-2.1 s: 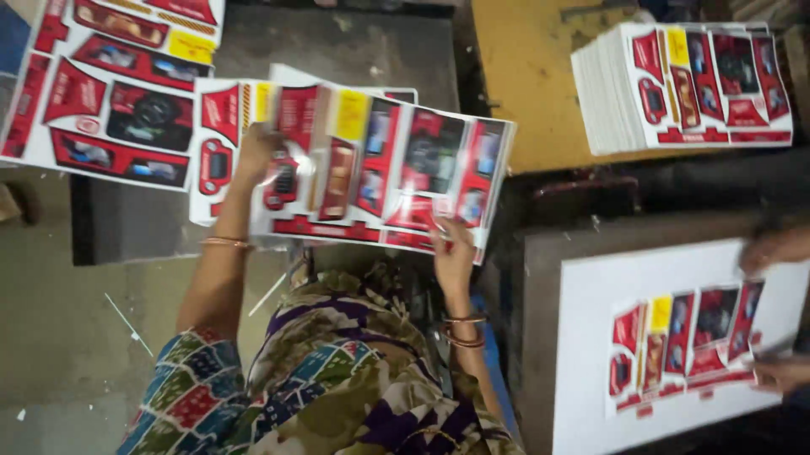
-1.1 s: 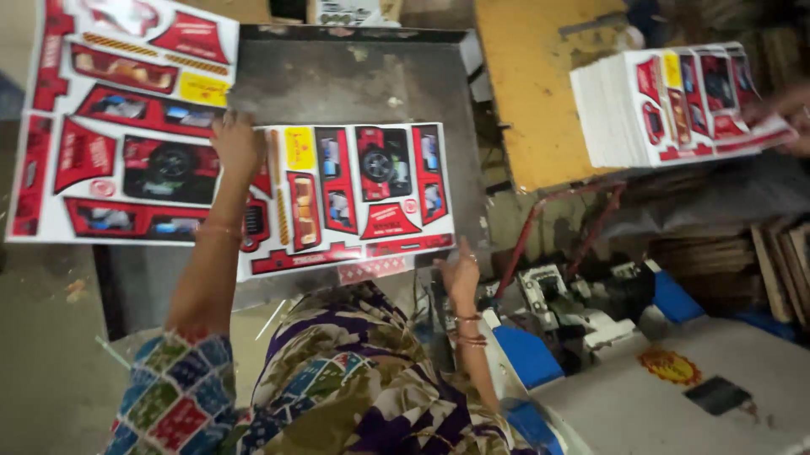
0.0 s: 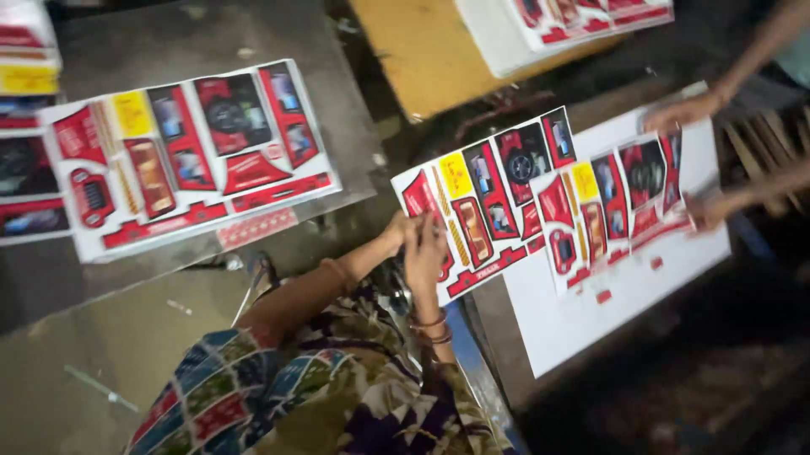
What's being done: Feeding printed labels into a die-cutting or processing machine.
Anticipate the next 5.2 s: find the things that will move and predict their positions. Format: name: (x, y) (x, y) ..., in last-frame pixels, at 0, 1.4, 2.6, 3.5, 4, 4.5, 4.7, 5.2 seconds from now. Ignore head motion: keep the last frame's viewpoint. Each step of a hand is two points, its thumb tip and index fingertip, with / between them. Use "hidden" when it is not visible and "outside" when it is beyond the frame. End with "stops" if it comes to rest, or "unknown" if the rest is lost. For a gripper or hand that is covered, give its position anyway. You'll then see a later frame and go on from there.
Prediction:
red car sticker sheet: (491, 202) (180, 134) (193, 134) hidden hidden hidden hidden hidden
red car sticker sheet: (614, 206) hidden (460, 171) (185, 157) stops
red car sticker sheet: hidden hidden (611, 221) hidden hidden hidden (661, 291) (347, 156)
left hand: (427, 213)/(430, 213) (75, 90)/(67, 75) (378, 173)/(376, 171) (77, 109)/(68, 96) (128, 106)/(113, 85) (347, 185)/(349, 165) (398, 225)/(406, 209) (262, 158)/(258, 161)
right hand: (419, 226)/(438, 215) (318, 195)/(333, 166) (376, 211)/(399, 191) (311, 208)/(322, 160) (348, 219)/(370, 197) (724, 406)/(704, 399) (608, 296)/(615, 310) (356, 224)/(365, 207)

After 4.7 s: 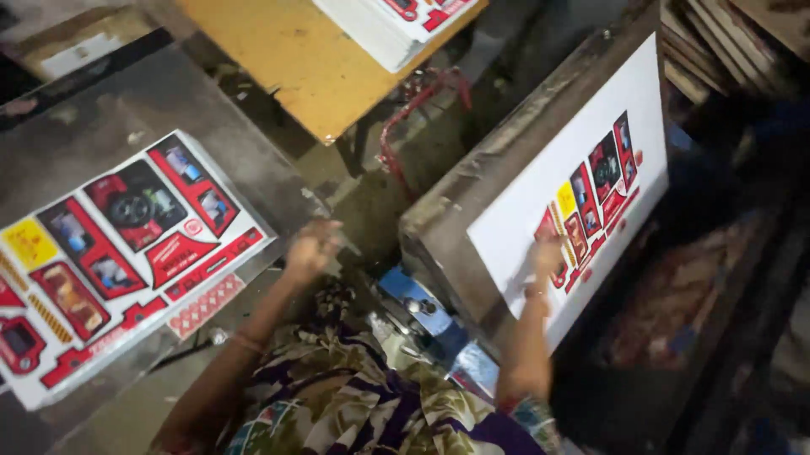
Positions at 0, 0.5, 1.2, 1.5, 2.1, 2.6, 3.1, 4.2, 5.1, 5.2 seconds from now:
red car sticker sheet: (590, 202) (231, 208) (43, 270) (15, 268) (170, 395) stops
red car sticker sheet: hidden hidden hidden hidden hidden (605, 245) (605, 245) hidden (484, 237) (406, 222)
left hand: (332, 243)/(333, 226) (186, 235)/(185, 239) outside outside (173, 267)/(192, 249) (318, 355)/(334, 339) (341, 342)/(340, 337) (410, 322)/(397, 356) (371, 290)/(379, 278) (340, 275)/(346, 266)
right hand: (551, 225)/(563, 236) (284, 260)/(288, 241) (247, 263)/(249, 210) (244, 256)/(251, 214) (165, 283)/(149, 263) (223, 327)/(233, 304) (333, 321)/(296, 308) (356, 367)/(351, 355) (409, 277)/(441, 258) (340, 303)/(360, 273)

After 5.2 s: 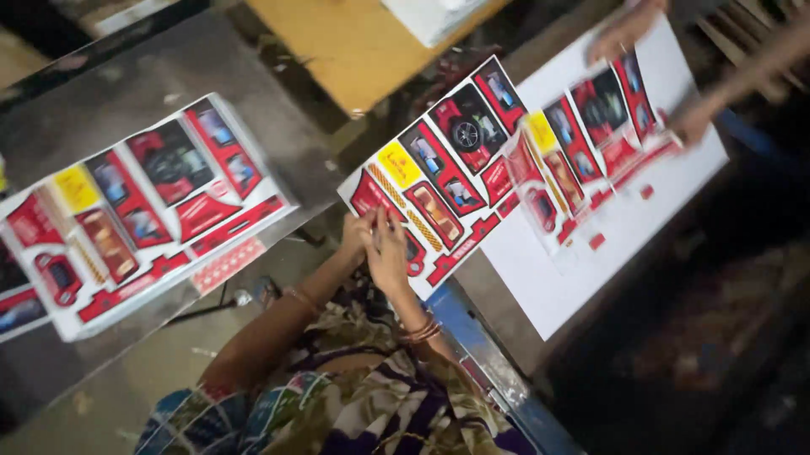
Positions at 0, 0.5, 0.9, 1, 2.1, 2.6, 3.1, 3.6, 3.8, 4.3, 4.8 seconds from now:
red car sticker sheet: (443, 171) (161, 214) (194, 221) (196, 219) (159, 211) (159, 211) hidden hidden hidden hidden hidden
red car sticker sheet: (589, 145) (589, 145) hidden hidden (692, 246) (369, 156) (144, 223) (155, 223) (140, 231) stops
red car sticker sheet: hidden hidden hidden hidden hidden (502, 192) (502, 192) hidden hidden hidden (566, 193)
left hand: (373, 212)/(380, 207) (18, 220)/(11, 226) (25, 202)/(11, 191) (32, 199)/(28, 193) (379, 226)/(384, 216) (293, 188)/(295, 193) (26, 231)/(12, 227) (22, 209)/(29, 200) (19, 204)/(8, 191) (327, 212)/(326, 193) (397, 246)/(400, 233)
right hand: (373, 230)/(395, 205) (225, 236)/(226, 208) (265, 238)/(266, 181) (267, 235)/(273, 182) (688, 277)/(680, 273) (333, 238)/(343, 214) (230, 253)/(239, 216) (268, 233)/(281, 196) (277, 244)/(283, 213) (592, 322)/(575, 322) (494, 221)/(521, 220)

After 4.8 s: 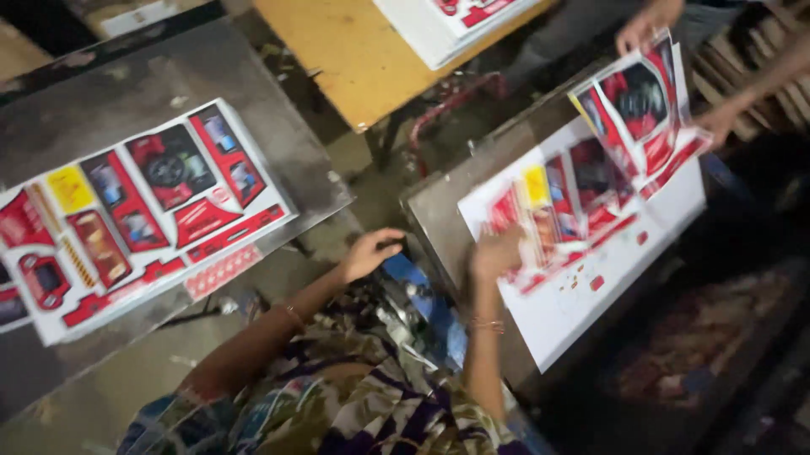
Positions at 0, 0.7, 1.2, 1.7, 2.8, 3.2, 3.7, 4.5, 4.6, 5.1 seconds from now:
red car sticker sheet: (563, 209) (104, 201) (132, 201) (90, 217) (90, 217) hidden hidden hidden hidden hidden
red car sticker sheet: (639, 111) (639, 111) hidden hidden (304, 176) (145, 219) (198, 216) (154, 200) (154, 198) (148, 208)
left hand: (396, 245)/(399, 233) (20, 218)/(23, 223) (30, 179)/(30, 176) (165, 186)/(155, 169) (211, 204)/(213, 192) (2, 216)/outside (54, 180)/(59, 183) outside outside outside
right hand: (490, 230)/(517, 232) (208, 244)/(212, 215) (268, 224)/(288, 188) (337, 266)/(344, 257) (299, 233)/(308, 210) (227, 232)/(242, 200) (299, 232)/(302, 185) (229, 171)/(256, 167) stops

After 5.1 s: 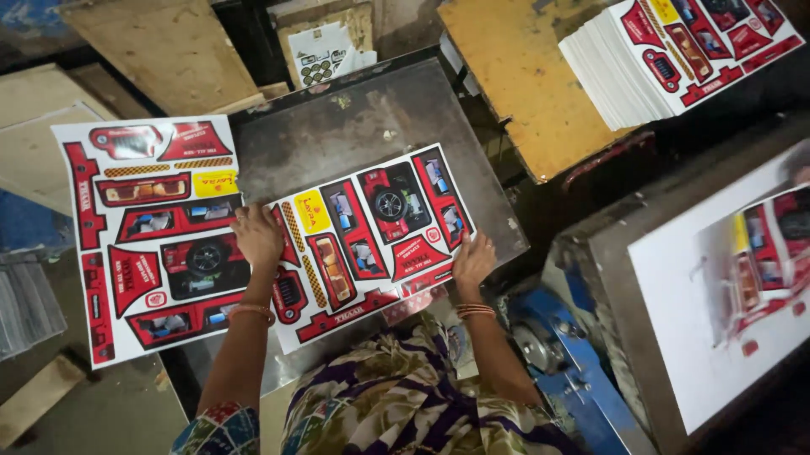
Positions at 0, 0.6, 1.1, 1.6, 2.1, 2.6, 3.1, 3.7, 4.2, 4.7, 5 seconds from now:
red car sticker sheet: (766, 259) (766, 259) outside outside outside (609, 279) (362, 292) (359, 283) (345, 278) stops
red car sticker sheet: hidden hidden hidden hidden hidden outside outside hidden hidden outside (635, 283)
left hand: (267, 208)/(260, 205) (268, 209)/(262, 206) (266, 215)/(256, 212) (436, 241)/(426, 231) (622, 341)/(622, 329) (495, 260)/(488, 258) (260, 278)/(251, 272) (260, 232)/(256, 236) (465, 291)/(467, 277) (593, 341)/(594, 329) (536, 288)/(532, 286)
right hand: (467, 232)/(480, 228) (468, 234)/(483, 227) (473, 255)/(484, 245) (664, 409)/(657, 410) outside (584, 342)/(592, 317) (432, 326)/(439, 292) (460, 312)/(482, 281) (595, 380)/(589, 377) (778, 376)/(780, 377) (565, 345)/(579, 321)

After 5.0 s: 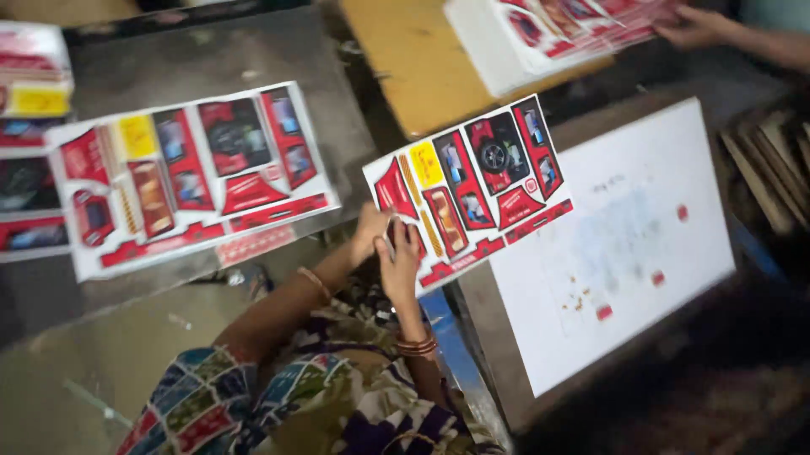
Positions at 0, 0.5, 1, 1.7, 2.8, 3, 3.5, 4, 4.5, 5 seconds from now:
red car sticker sheet: (471, 192) (196, 186) (204, 188) (200, 194) (197, 191) (199, 193) (205, 200) stops
red car sticker sheet: hidden hidden hidden hidden (394, 218) (394, 218) (394, 218) (394, 218) (394, 218) (453, 277)
left hand: (393, 206)/(393, 208) (98, 183)/(91, 181) (94, 140)/(91, 135) (100, 150)/(95, 137) (99, 145)/(93, 133) (100, 144)/(95, 133) (109, 143)/(91, 123) (355, 228)/(360, 212) (438, 287)/(442, 275) (371, 217)/(366, 221)
right hand: (384, 239)/(404, 218) (278, 234)/(287, 206) (307, 228)/(335, 191) (311, 228)/(331, 203) (306, 231)/(327, 213) (305, 233)/(327, 214) (347, 278)/(362, 265) (421, 333)/(421, 329) (738, 447)/(731, 441) (387, 276)/(404, 256)

